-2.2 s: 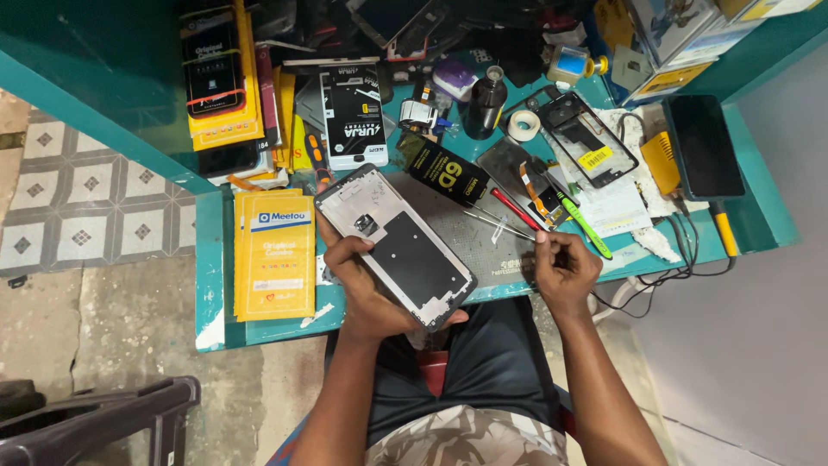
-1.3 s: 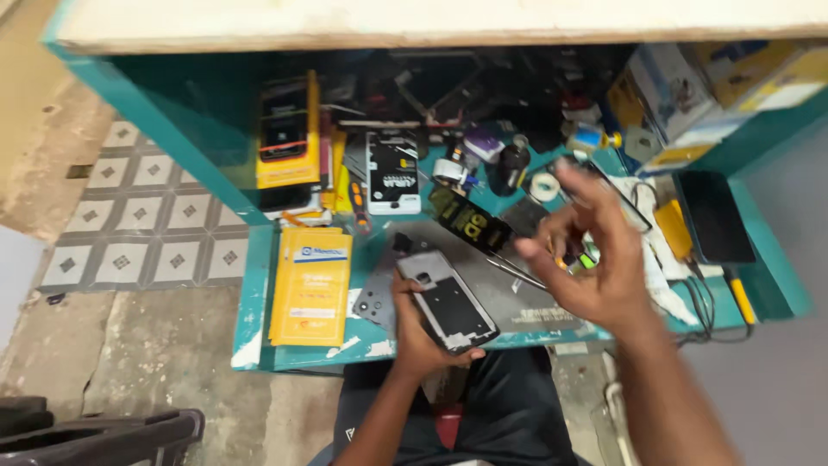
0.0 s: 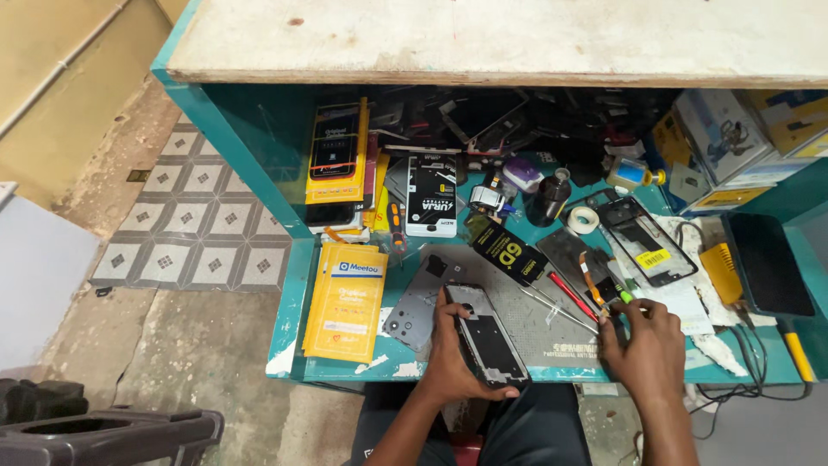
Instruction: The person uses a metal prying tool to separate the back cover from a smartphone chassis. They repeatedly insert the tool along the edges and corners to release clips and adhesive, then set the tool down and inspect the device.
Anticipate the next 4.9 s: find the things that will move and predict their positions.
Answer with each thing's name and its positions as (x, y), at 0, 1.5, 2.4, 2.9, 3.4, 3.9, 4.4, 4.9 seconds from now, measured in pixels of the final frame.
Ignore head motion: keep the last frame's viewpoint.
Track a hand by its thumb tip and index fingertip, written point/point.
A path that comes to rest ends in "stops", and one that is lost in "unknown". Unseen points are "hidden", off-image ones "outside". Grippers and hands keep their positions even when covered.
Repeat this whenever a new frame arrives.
smartphone chassis: (486, 337) (492, 336) (495, 336) (492, 340) (488, 333) (494, 328) (503, 340) (454, 311)
green-handled brush: (630, 303) (595, 307) (565, 310) (563, 313) (564, 316) (527, 317) (523, 309) (613, 341)
left hand: (514, 391)/(465, 309) (522, 396)/(475, 317) (525, 399)/(480, 316) (525, 404)/(480, 319) (525, 396)/(473, 313) (537, 401)/(488, 323) (549, 412)/(500, 340) (521, 370)/(435, 318)
right hand: (602, 318)/(616, 299) (590, 317)/(590, 296) (560, 317)/(567, 290) (561, 316)/(561, 291) (563, 313)/(562, 289) (534, 323)/(522, 292) (544, 332)/(527, 289) (627, 339)/(617, 300)

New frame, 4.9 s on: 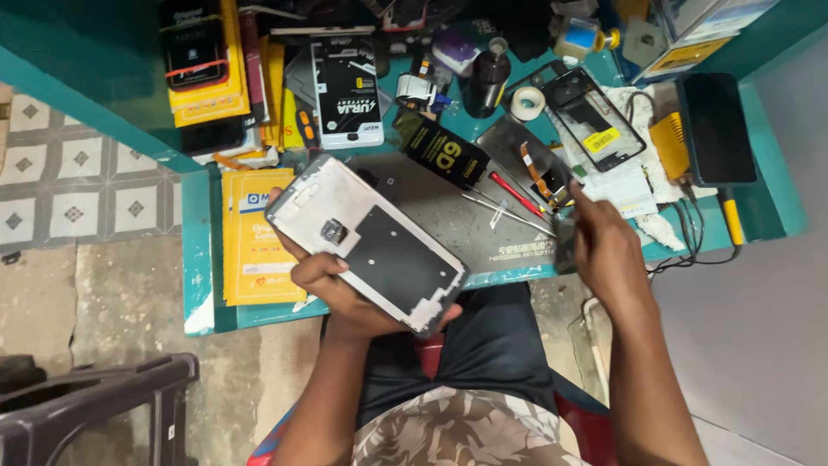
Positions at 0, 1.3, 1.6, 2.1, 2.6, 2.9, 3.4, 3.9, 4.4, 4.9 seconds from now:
smartphone chassis: (367, 245) (422, 228) (426, 224) (421, 221) (420, 226) (419, 225) (421, 226) (422, 220) (416, 215) (416, 210)
green-handled brush: (567, 233) (566, 215) stops
thin metal prying tool: (507, 214) (507, 214) (505, 204) (503, 205) (495, 212) (492, 214) (501, 218) (510, 222) (512, 234) (508, 243)
left hand: (456, 297)/(341, 259) (459, 284)/(401, 195) (458, 280)/(424, 198) (458, 277)/(415, 198) (451, 283)/(414, 198) (452, 284)/(414, 199) (454, 283)/(414, 200) (457, 277)/(413, 198) (450, 269)/(406, 196) (450, 272)/(414, 193)
right hand: (581, 231)/(571, 190) (509, 215)/(502, 186) (518, 207)/(509, 188) (512, 227)/(494, 193) (501, 237)/(483, 201) (498, 250)/(484, 199) (499, 258)/(487, 206) (518, 245)/(516, 220) (497, 252)/(487, 232) (485, 268)/(474, 251)

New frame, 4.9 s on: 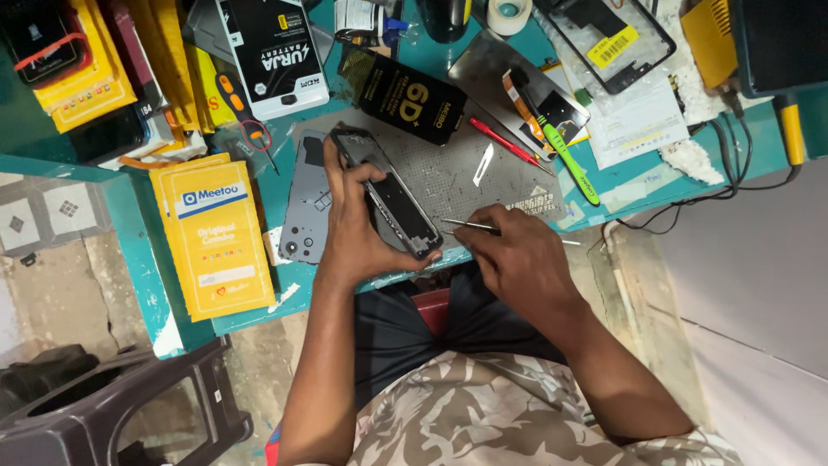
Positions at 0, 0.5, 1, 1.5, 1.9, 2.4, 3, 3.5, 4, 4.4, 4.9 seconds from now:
thin metal prying tool: (494, 229) (492, 234) (498, 236) (500, 231) (500, 225) (502, 240) (471, 193) (464, 180) (456, 152) (456, 151) (448, 135)
left hand: (437, 255)/(379, 172) (438, 256)/(378, 170) (440, 253)/(377, 179) (441, 253)/(376, 178) (441, 252)/(377, 179) (441, 257)/(378, 181) (442, 264)/(375, 187) stops
right hand: (476, 249)/(460, 233) (474, 255)/(456, 233) (474, 258)/(461, 234) (470, 257)/(459, 233) (471, 254)/(459, 230) (472, 260)/(461, 236) (444, 217)/(432, 196) (432, 202)/(428, 187) (418, 179)/(411, 165) (422, 178)/(411, 165) (412, 164)/(404, 152)

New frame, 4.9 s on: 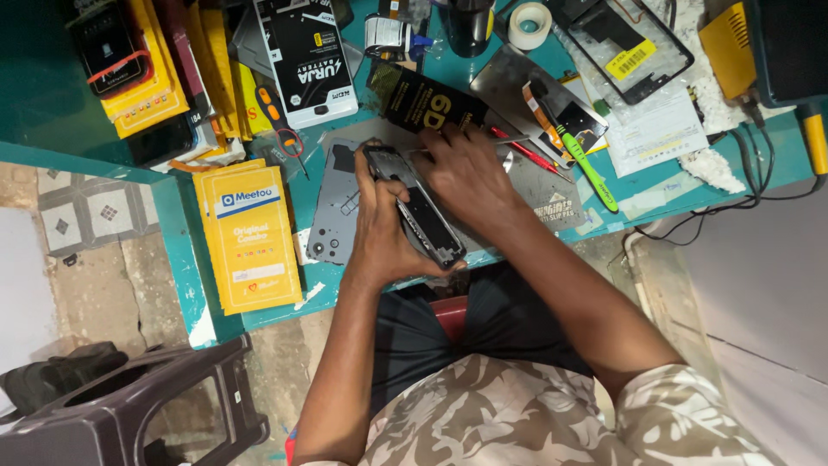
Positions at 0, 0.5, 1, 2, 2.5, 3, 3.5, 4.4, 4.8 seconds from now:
smartphone chassis: (413, 207) (412, 207) (413, 319) (392, 397) (407, 337) (422, 240) stops
thin metal prying tool: (466, 145) (496, 201) (507, 203) (507, 203) (507, 203) (485, 166) (477, 217) (474, 216) (470, 208)
left hand: (460, 265)/(401, 196) (460, 266)/(399, 195) (489, 392)/(386, 331) outside/(357, 440) (478, 417)/(386, 357) (462, 302)/(407, 226) (463, 304)/(412, 223) stops
right hand: (431, 172)/(424, 160) (471, 220)/(458, 205) (478, 194)/(473, 183) (548, 308)/(544, 325) (533, 220)/(554, 196) (488, 189)/(481, 174) (464, 236)/(442, 212) (454, 230)/(444, 214) (451, 226)/(440, 209)

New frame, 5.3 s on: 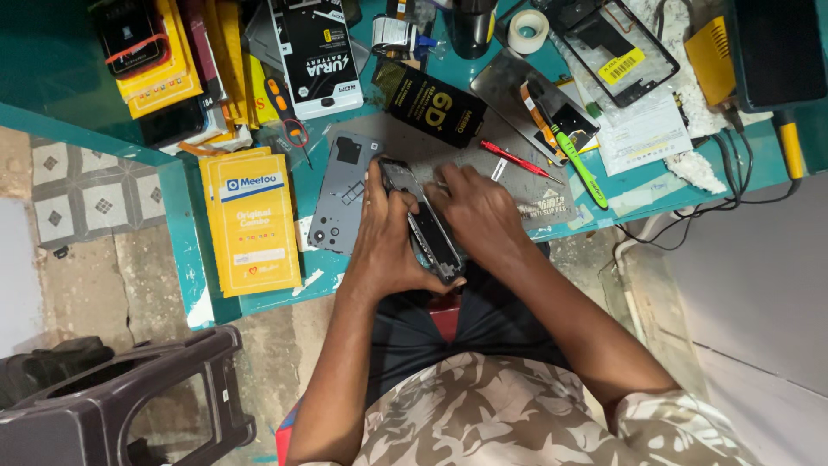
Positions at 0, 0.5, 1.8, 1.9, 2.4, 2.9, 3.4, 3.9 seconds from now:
smartphone chassis: (420, 220) (422, 221) (429, 225) (429, 225) (430, 224) (359, 301) (372, 329) (399, 308)
green-handled brush: (581, 168) (581, 168) (581, 168) (581, 168) (581, 168) (563, 152) (593, 127) (438, 243)
thin metal prying tool: (463, 189) (472, 213) (435, 222) (430, 234) (439, 305) (399, 295) stops
left hand: (460, 286)/(412, 205) (461, 285)/(412, 204) (467, 287)/(416, 202) (466, 287)/(416, 201) (467, 287)/(415, 203) (445, 371)/(324, 305) (456, 407)/(334, 350) (473, 381)/(390, 330)
right hand: (447, 210)/(436, 191) (454, 224)/(439, 201) (441, 188)/(420, 170) (447, 195)/(426, 177) (485, 236)/(467, 226) (540, 140)/(551, 126) (594, 122)/(591, 106) (476, 262)/(454, 247)

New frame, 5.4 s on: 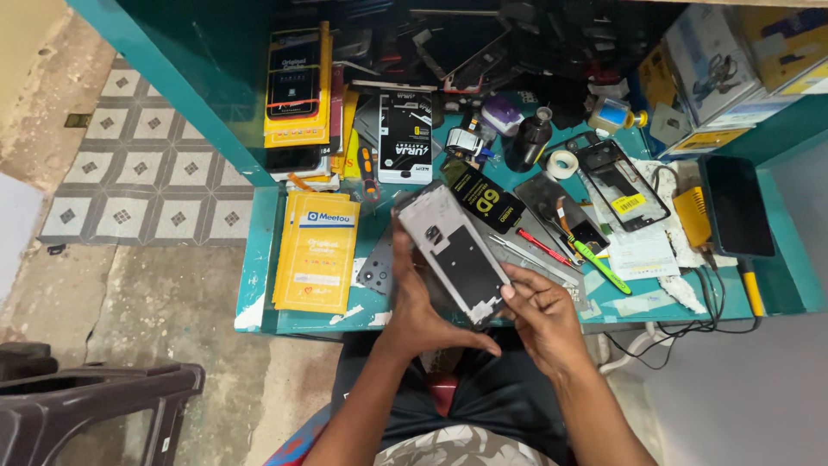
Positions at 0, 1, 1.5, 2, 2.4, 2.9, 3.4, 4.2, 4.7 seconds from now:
smartphone chassis: (454, 254) (448, 252) (442, 273) (442, 276) (431, 281) (372, 324) (377, 329) (387, 318) (389, 319)
dark bottle with white label: (528, 140) (528, 140) (528, 140) (528, 140) (528, 140) (535, 137) (547, 193) (566, 205) (558, 202)
left hand: (493, 350)/(404, 234) (467, 285)/(458, 266) (477, 326)/(463, 243) (478, 330)/(459, 247) (477, 324)/(450, 248) (452, 368)/(397, 263) (457, 371)/(404, 267) (466, 358)/(410, 259) (467, 360)/(413, 260)
right hand: (506, 291)/(498, 269) (493, 287)/(493, 264) (494, 285)/(490, 269) (492, 283)/(490, 268) (506, 258)/(507, 242) (508, 150)/(552, 114) (533, 209)/(561, 174) (543, 228)/(538, 229) (542, 218)/(533, 219)

